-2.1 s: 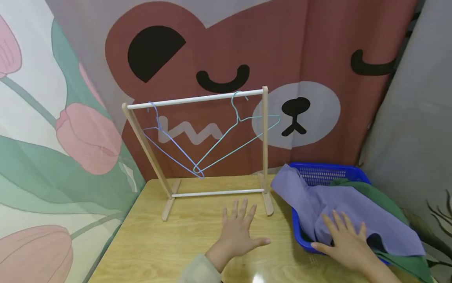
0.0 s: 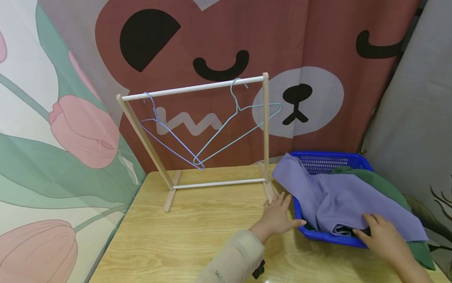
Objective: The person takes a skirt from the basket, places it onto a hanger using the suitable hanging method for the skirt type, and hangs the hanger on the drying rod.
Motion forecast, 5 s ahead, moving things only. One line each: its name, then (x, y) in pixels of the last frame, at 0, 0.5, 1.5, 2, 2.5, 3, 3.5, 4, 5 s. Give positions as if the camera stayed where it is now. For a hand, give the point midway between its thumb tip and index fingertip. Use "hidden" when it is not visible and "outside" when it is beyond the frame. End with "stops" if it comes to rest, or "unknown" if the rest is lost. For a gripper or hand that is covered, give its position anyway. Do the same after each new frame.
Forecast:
purple skirt: (346, 200) (346, 200) (345, 199) (344, 199) (343, 198) (341, 198) (336, 199) (329, 199) (319, 205)
left hand: (300, 208) (299, 206) (303, 201) (301, 195) (300, 192) (294, 191) (288, 188) (283, 188) (269, 189)
right hand: (360, 224) (358, 224) (361, 223) (364, 222) (366, 219) (374, 213) (379, 209) (378, 208) (366, 204)

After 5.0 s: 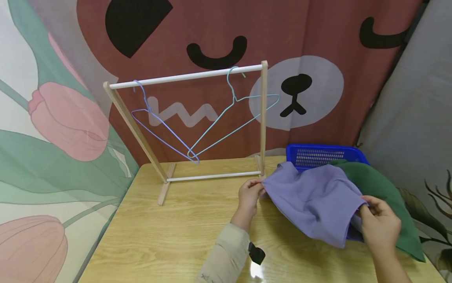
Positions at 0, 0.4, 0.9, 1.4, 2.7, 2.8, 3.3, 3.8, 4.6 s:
purple skirt: (317, 200) (314, 201) (309, 202) (306, 203) (295, 203) (294, 203) (285, 203) (280, 204) (277, 206)
left hand: (266, 183) (262, 183) (257, 183) (253, 183) (237, 177) (236, 177) (224, 176) (218, 175) (211, 178)
right hand: (364, 199) (359, 199) (356, 201) (352, 201) (338, 199) (337, 199) (325, 202) (315, 201) (296, 216)

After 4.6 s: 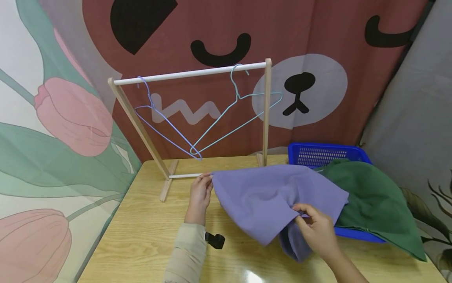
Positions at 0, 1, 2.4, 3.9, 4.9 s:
purple skirt: (279, 204) (274, 201) (273, 209) (270, 214) (260, 220)
left hand: (213, 175) (213, 182) (225, 215) (219, 224) (199, 220)
right hand: (297, 213) (278, 233) (285, 234) (314, 206) (300, 213)

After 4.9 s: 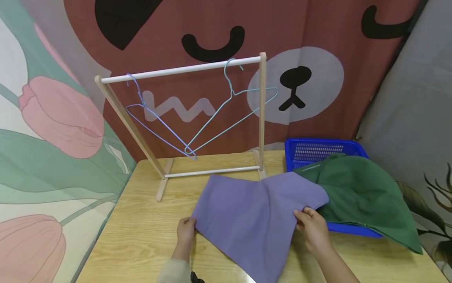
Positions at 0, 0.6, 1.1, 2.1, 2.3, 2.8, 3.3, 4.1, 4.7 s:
purple skirt: (258, 219) (257, 220) (257, 220) (253, 221) (251, 223) (239, 225) (233, 229) (230, 232) (229, 232)
left hand: (195, 220) (215, 242) (234, 255) (223, 242) (215, 237) (197, 228) (190, 226) (182, 226) (179, 218)
right hand: (298, 210) (318, 202) unknown

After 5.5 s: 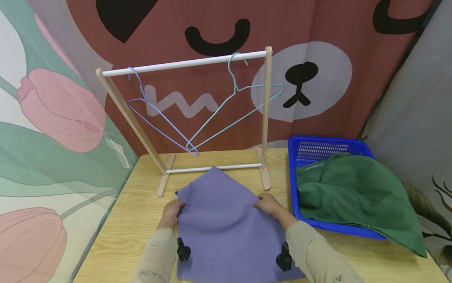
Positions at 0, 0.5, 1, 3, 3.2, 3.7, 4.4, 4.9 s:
purple skirt: (229, 230) (233, 228) (235, 228) (232, 230) (232, 226) (238, 218) (236, 224) (236, 224)
right hand: (257, 204) (264, 204) (263, 196) unknown

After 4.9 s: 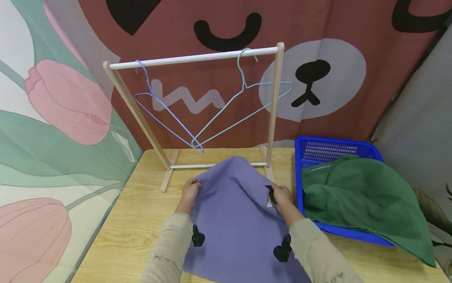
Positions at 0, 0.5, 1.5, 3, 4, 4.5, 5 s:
purple skirt: (239, 222) (238, 221) (244, 214) (246, 215) (241, 217) stops
left hand: (202, 184) (200, 182) (194, 173) (196, 168) (198, 187) (194, 210) (189, 224)
right hand: (276, 186) (277, 179) (288, 148) (290, 149) (285, 188) (283, 217) (288, 237)

